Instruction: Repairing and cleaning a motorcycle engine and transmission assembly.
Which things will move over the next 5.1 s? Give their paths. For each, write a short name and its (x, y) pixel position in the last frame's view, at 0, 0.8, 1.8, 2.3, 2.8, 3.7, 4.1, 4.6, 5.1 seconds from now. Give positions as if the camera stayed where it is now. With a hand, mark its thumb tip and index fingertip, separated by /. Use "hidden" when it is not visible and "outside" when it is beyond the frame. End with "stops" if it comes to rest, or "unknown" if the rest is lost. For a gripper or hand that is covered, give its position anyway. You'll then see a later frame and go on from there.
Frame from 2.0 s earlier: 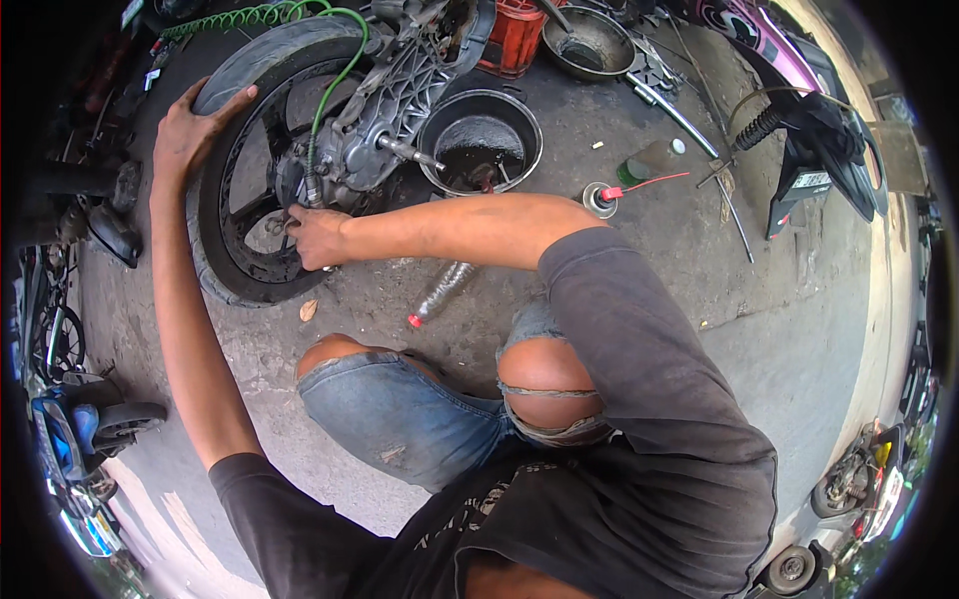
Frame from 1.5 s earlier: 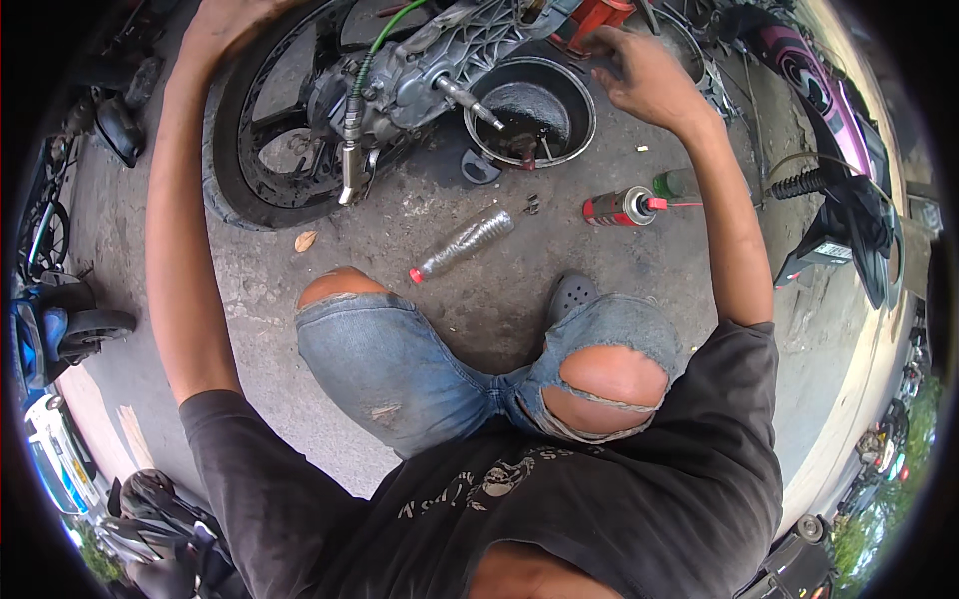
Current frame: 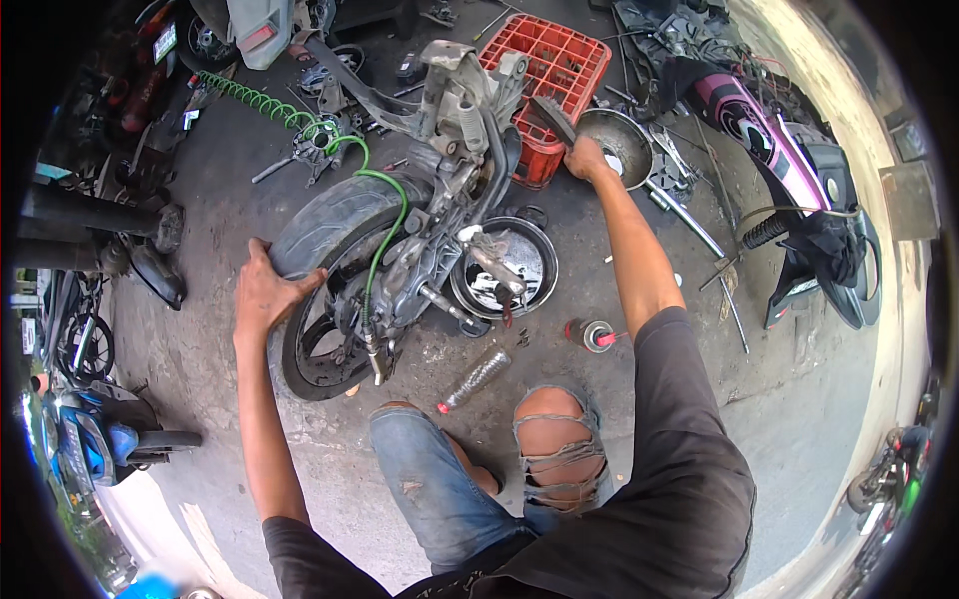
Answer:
dark long-handled brush: (554, 120) (419, 92) (533, 145) (524, 121) (497, 130) (512, 128) (484, 72) (459, 127) (534, 135)
left hand: (311, 276)/(258, 251) (358, 311)/(306, 274) (359, 315)/(306, 276) (354, 319)/(304, 280) (351, 315)/(302, 276) (348, 316)/(299, 273) (347, 320)/(299, 278) (358, 323)/(308, 280) (350, 317)/(302, 275)
right hand: (551, 151)/(568, 141) (480, 100)/(515, 125) (571, 144)/(583, 169) (560, 133)/(568, 159) (569, 123)/(582, 144) (577, 103)/(590, 135) (509, 92)/(540, 122) (498, 151)/(534, 168) (563, 150)/(591, 163)

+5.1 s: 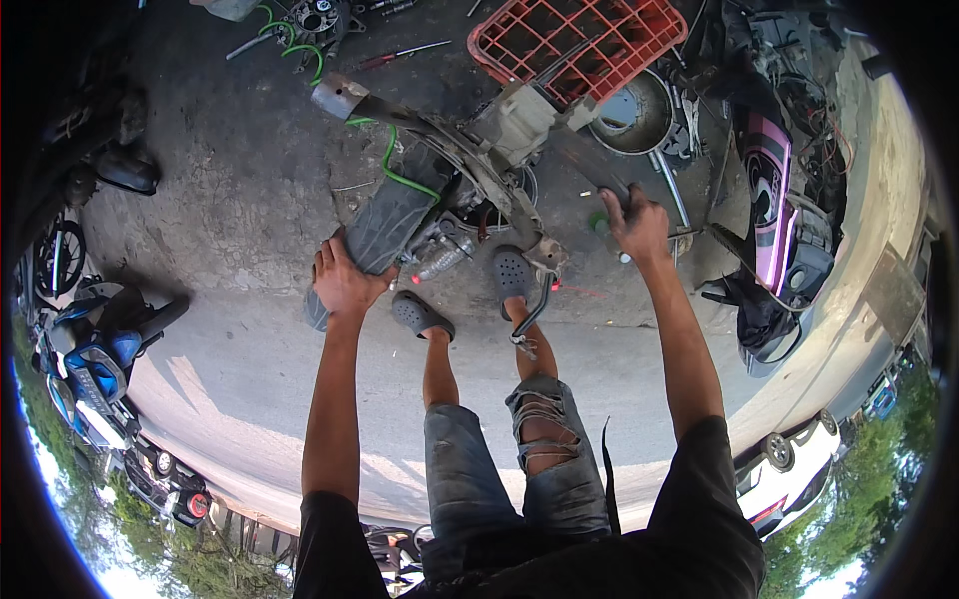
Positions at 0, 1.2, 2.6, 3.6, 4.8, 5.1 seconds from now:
dark long-handled brush: (590, 163) (508, 128) (556, 173) (530, 188) hidden hidden
clear plastic bottle of green liquid: (601, 225) (601, 225) (601, 225) (601, 225) (624, 251) (609, 247)
right hand: (607, 188)/(625, 199) (547, 162)/(571, 172) (576, 191)/(598, 197) (522, 209)/(530, 207) (616, 225)/(626, 200) (582, 224)/(596, 199)

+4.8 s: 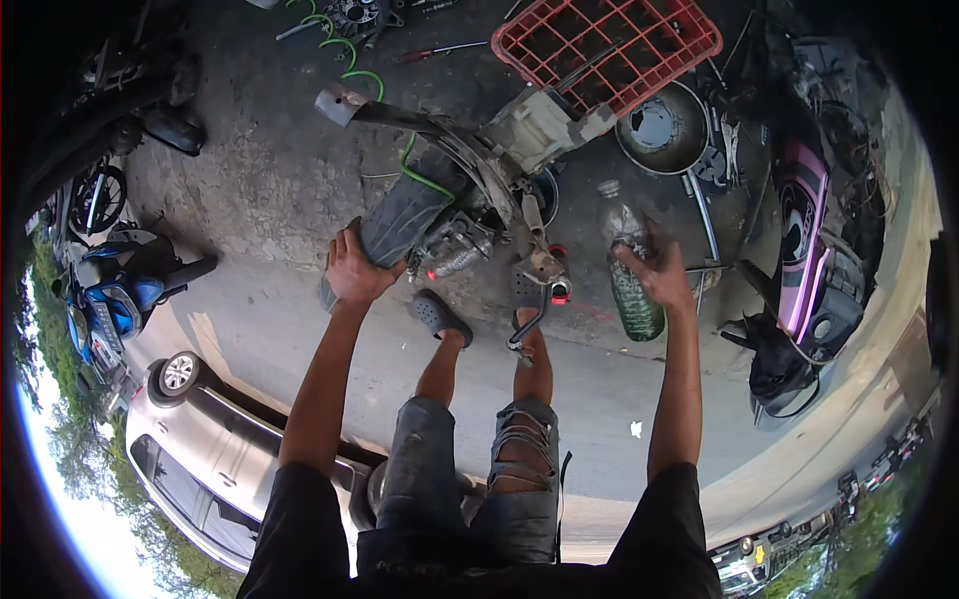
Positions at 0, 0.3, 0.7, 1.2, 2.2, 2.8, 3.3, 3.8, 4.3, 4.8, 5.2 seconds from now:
clear plastic bottle of green liquid: (629, 267) (609, 257) (608, 221) (611, 217) (644, 259) (618, 223) (597, 215) (593, 201) (637, 196) (650, 239) (637, 218)
right hand: (625, 238)/(641, 215) (580, 230)/(605, 208) (566, 199)/(588, 171) (558, 202)/(583, 170) (609, 204)/(640, 182) (575, 186)/(620, 161) (543, 166)/(587, 155) (540, 119)/(580, 145) (608, 116)/(622, 141) (629, 156)/(640, 192) (611, 141)/(632, 162)

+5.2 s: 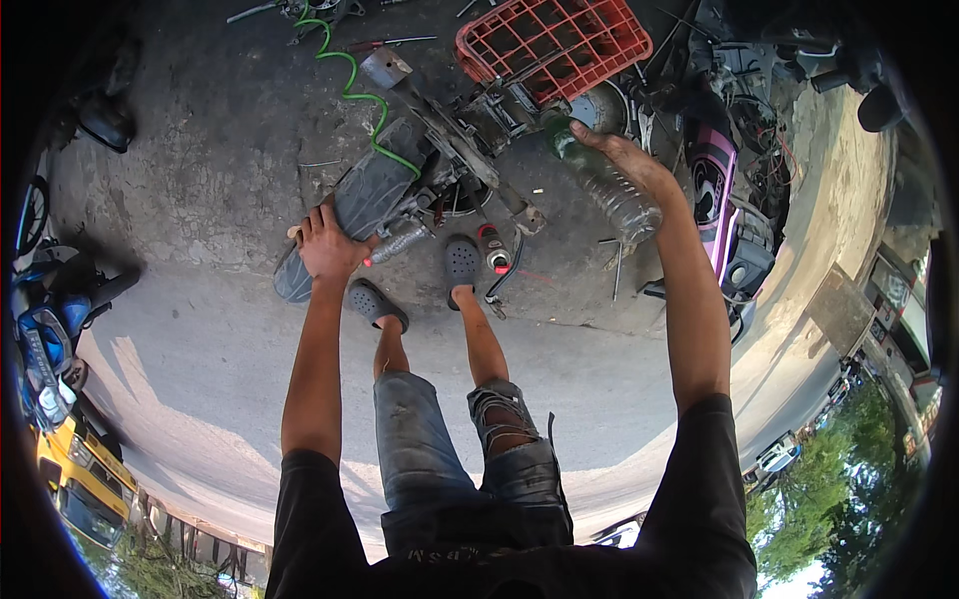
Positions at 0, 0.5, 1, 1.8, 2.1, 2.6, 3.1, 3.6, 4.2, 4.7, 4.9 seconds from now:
clear plastic bottle of green liquid: (604, 180) (615, 190) (575, 201) (557, 189) (557, 209) (545, 197) (539, 183) stops
black cloth rag: hidden hidden (712, 305) (712, 305) (712, 305) (712, 305) (712, 305) (711, 302) (606, 110) (477, 89) (509, 148)
left hand: (368, 238)/(328, 197) (367, 234)/(328, 195) (363, 235)/(326, 195) (365, 238)/(323, 196) (353, 243)/(316, 203) (345, 235)/(308, 196) (338, 227)/(301, 186) (358, 222)/(321, 184) (355, 226)/(320, 185) (361, 233)/(325, 189) (368, 241)/(330, 194)
right hand: (579, 126)/(579, 144) (590, 130)/(590, 154) (555, 161)/(542, 172) (533, 147)/(527, 164) (546, 187)/(566, 176) (547, 198)/(572, 191) (546, 190)/(567, 181) (695, 316)/(715, 309) (576, 127)/(591, 115) (502, 142)/(481, 109) (545, 187)/(525, 165)

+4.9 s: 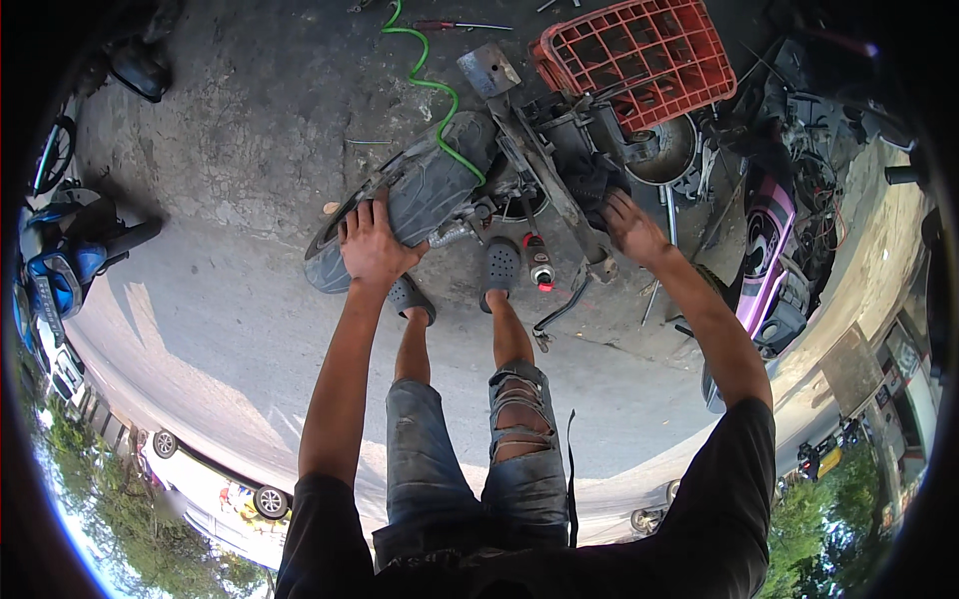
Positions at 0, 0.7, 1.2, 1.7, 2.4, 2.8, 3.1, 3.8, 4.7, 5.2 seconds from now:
black cloth rag: (598, 187) (606, 163) (630, 121) (625, 239) (508, 187) (614, 198) (566, 132) (586, 159) (692, 133) (625, 234)
right hand: (612, 219)/(596, 194) (615, 181)/(604, 143) (637, 146)/(625, 119) (602, 248)/(602, 228) (515, 219)/(509, 189) (609, 187)/(615, 168) (562, 151)/(548, 129) (601, 213)/(587, 194) (703, 139)/(716, 127) (642, 227)/(631, 221)

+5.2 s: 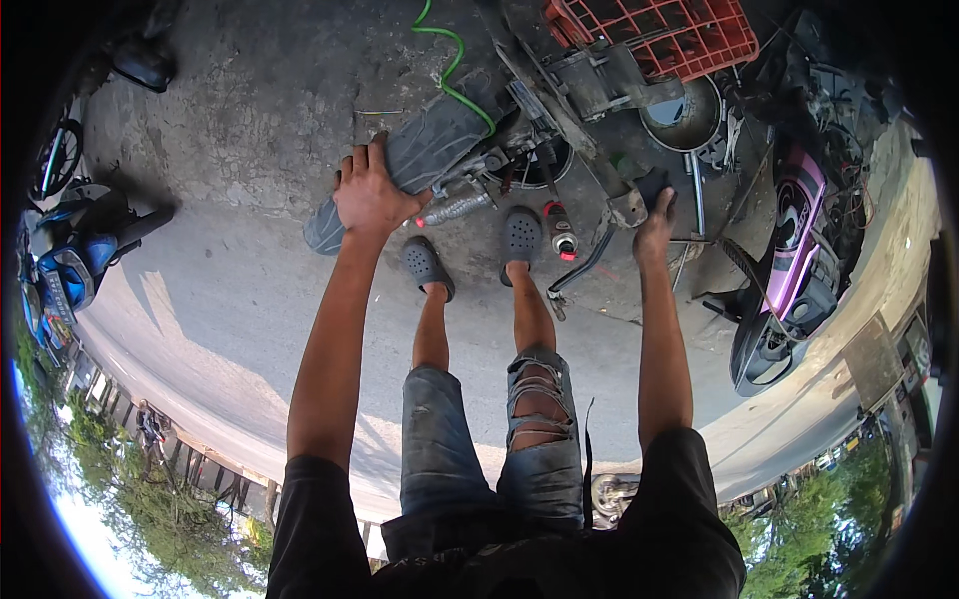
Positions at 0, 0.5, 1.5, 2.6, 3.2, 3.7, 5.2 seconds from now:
black cloth rag: (652, 189) (511, 116) (515, 104) (517, 158) (613, 146) (615, 118) (540, 146)
left hand: (420, 192)/(380, 136) (413, 179)/(373, 126) stops
right hand: (670, 188)/(657, 184) (479, 142)/(492, 115) (481, 134)/(500, 129) (525, 162)/(540, 154) (560, 155)/(571, 123) (591, 143)/(611, 107) (529, 158)/(540, 148)

